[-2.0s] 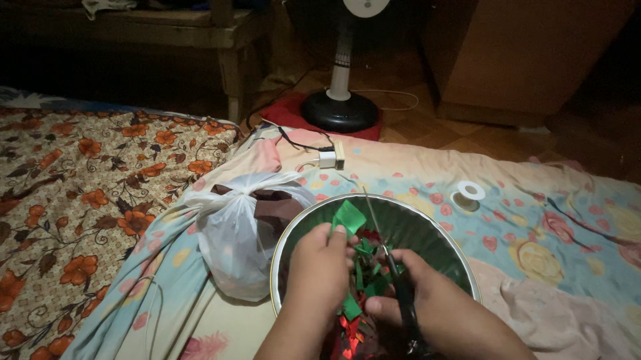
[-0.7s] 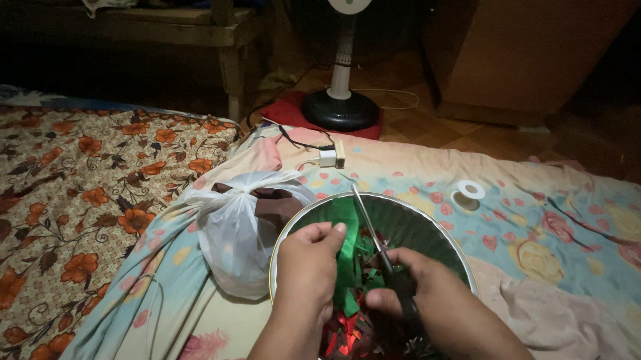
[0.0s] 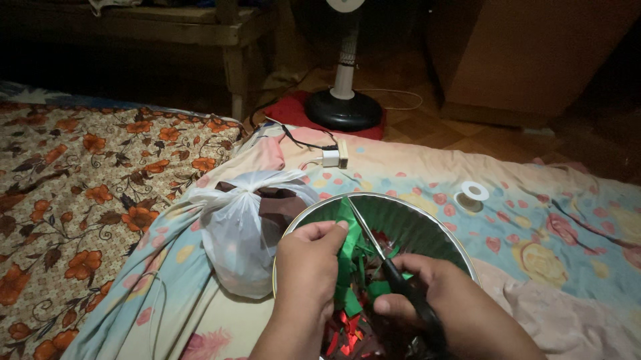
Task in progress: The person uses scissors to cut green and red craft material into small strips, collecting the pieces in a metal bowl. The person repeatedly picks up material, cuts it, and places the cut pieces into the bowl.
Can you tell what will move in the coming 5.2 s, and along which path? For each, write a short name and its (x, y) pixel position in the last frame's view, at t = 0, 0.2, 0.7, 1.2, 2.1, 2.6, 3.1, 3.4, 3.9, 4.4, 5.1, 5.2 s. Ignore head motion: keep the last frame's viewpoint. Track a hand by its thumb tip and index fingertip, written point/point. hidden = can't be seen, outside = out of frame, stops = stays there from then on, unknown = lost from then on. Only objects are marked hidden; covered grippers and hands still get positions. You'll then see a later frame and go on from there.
black-handled scissors: (389, 267) (389, 265) (384, 270) (387, 266) (386, 269) (382, 274) (397, 259) (416, 232) (417, 238) (386, 265) stops
green ribbon piece: (348, 232) (346, 232) (347, 232) (345, 231) (345, 233) (346, 238) (355, 239) (389, 251) (363, 223) (351, 217) stops
left hand: (344, 222)/(344, 226) (340, 223)/(344, 224) (344, 224)/(334, 225) (337, 227)/(334, 220) (339, 224)/(335, 222) (342, 225)/(329, 215) (352, 226)/(348, 222) (388, 250)/(382, 237) (355, 228)/(357, 230) (345, 220)/(346, 222) stops
right hand: (373, 305)/(373, 280) (377, 307)/(376, 274) (369, 308)/(370, 280) (379, 312)/(380, 278) (371, 310)/(371, 287) (372, 314)/(370, 295) (372, 296)/(380, 261) (389, 267)/(400, 232) (387, 267)/(401, 228) (369, 303)/(368, 267) (374, 298)/(381, 282) (369, 303)/(366, 272)

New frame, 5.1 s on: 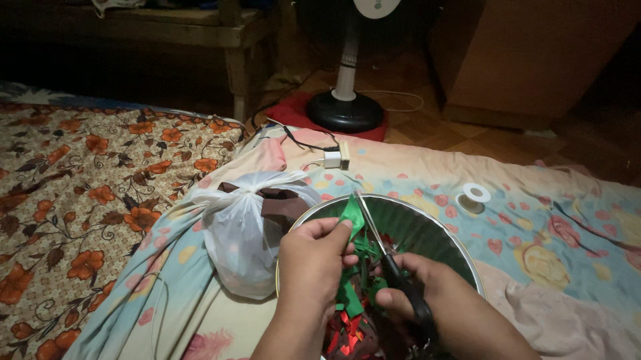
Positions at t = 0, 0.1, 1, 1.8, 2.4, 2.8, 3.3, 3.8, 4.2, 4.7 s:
left hand: (348, 221)/(348, 223) (348, 220)/(349, 223) (343, 219)/(341, 222) (344, 225)/(337, 223) (348, 225)/(334, 216) (343, 221)/(326, 213) stops
right hand: (376, 297)/(382, 281) (371, 303)/(368, 271) (370, 308)/(375, 271) (372, 302)/(380, 280) (367, 303)/(366, 276) (371, 312)/(373, 274) (375, 310)/(378, 291) (370, 322)/(367, 279) (378, 313)/(380, 283) (372, 318)/(370, 280)

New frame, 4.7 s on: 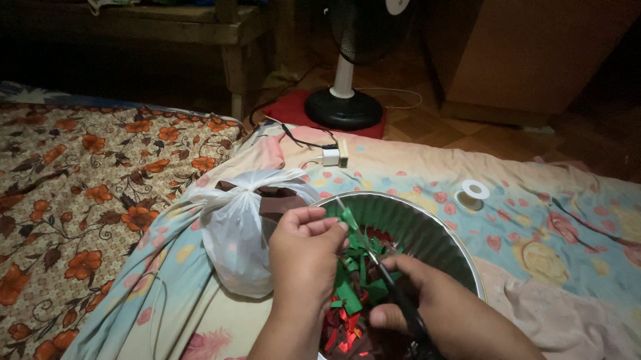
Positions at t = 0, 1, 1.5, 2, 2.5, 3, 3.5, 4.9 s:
black-handled scissors: (383, 270) (383, 272) (388, 276) (400, 259) (404, 251) (397, 260) (389, 263) (383, 267)
green ribbon piece: (348, 220) (347, 221) (346, 235) hidden hidden hidden hidden hidden
left hand: (344, 222)/(325, 209) (344, 223)/(316, 204) (341, 224)/(316, 205) (346, 301)/(349, 287) (372, 254)/(360, 265) (356, 228)/(352, 233) (357, 226)/(355, 231) (347, 221)/(347, 226)
right hand: (371, 318)/(369, 279) (372, 320)/(374, 283) (382, 327)/(383, 291) (377, 294)/(388, 270) (378, 293)/(394, 255) (369, 297)/(377, 260) (370, 298)/(374, 269) (371, 313)/(373, 282)

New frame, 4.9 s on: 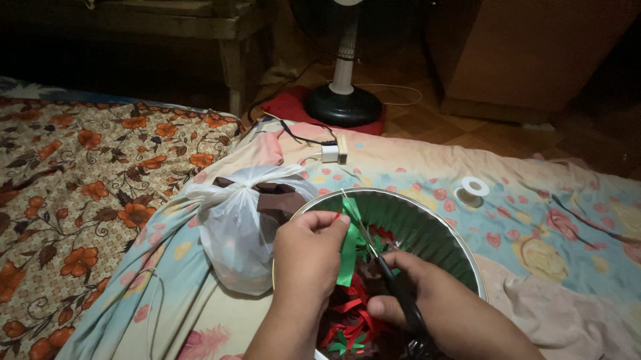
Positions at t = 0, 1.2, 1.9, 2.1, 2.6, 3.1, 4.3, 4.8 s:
green ribbon strip: (350, 240) (349, 227) (351, 228) (351, 229) (350, 237) (351, 238) (350, 234) (350, 223)
left hand: (346, 217)/(345, 222) (341, 220)/(319, 202) (348, 220)/(332, 208) (347, 221)/(333, 210) (348, 220)/(333, 212) (347, 228)/(343, 208) (346, 214)/(344, 218) (345, 222)/(339, 212)
right hand: (369, 309)/(371, 278) (375, 306)/(374, 283) (368, 294)/(374, 283) (374, 301)/(371, 274) (368, 301)/(373, 283) (363, 301)/(364, 268) (376, 301)/(386, 279) (371, 314)/(369, 273)

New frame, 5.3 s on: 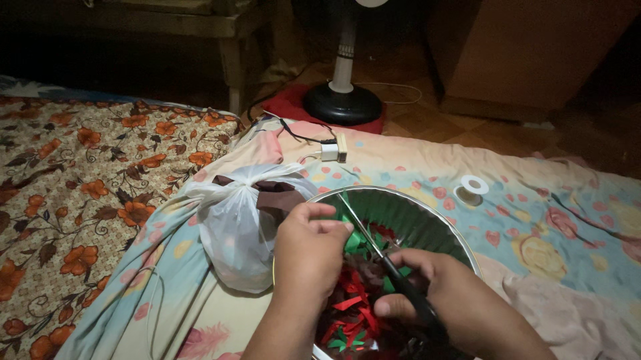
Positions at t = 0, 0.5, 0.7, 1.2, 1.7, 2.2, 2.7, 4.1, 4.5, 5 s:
black-handled scissors: (387, 264) (389, 264) (386, 265) (387, 262) (385, 265) (391, 267) (389, 268) (398, 253) (389, 265) (389, 264)
green ribbon strip: (352, 233) (351, 222) (353, 219) (351, 221) (349, 222) (349, 220) (351, 238) hidden hidden hidden
left hand: (350, 226)/(334, 211) (345, 222)/(334, 209) (347, 223)/(336, 208) (347, 221)/(332, 210) (346, 223)/(331, 205) (342, 221)/(326, 205) (337, 229)/(325, 205) (343, 241)/(356, 233) (348, 224)/(338, 207) (342, 218)/(322, 204)
right hand: (376, 309)/(379, 278) (378, 309)/(377, 273) (371, 312)/(375, 270) (374, 306)/(383, 275) (372, 304)/(377, 280) (379, 315)/(385, 263) (376, 311)/(378, 287) (375, 293)/(387, 266) (368, 317)/(366, 267) (372, 311)/(371, 266)

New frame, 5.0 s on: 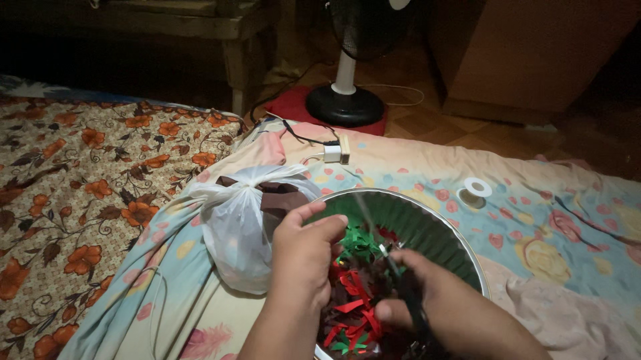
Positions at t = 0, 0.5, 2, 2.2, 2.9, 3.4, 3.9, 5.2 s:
black-handled scissors: (391, 264) (383, 264) (405, 258) (423, 235) (427, 230) (439, 223) (438, 225) (432, 227)
left hand: (343, 218)/(324, 204) (344, 217)/(326, 206) (347, 241)/(342, 226) (362, 273)/(365, 262) (353, 275)/(341, 255) (393, 328)/(388, 309) (393, 272)/(398, 273) (383, 270)/(392, 264)
right hand: (373, 311)/(373, 266) (372, 307)/(373, 280) (381, 297)/(396, 258) (397, 264)/(417, 247) (397, 251)/(408, 237) (407, 244)/(424, 228) (407, 248)/(421, 229) (402, 249)/(411, 233)

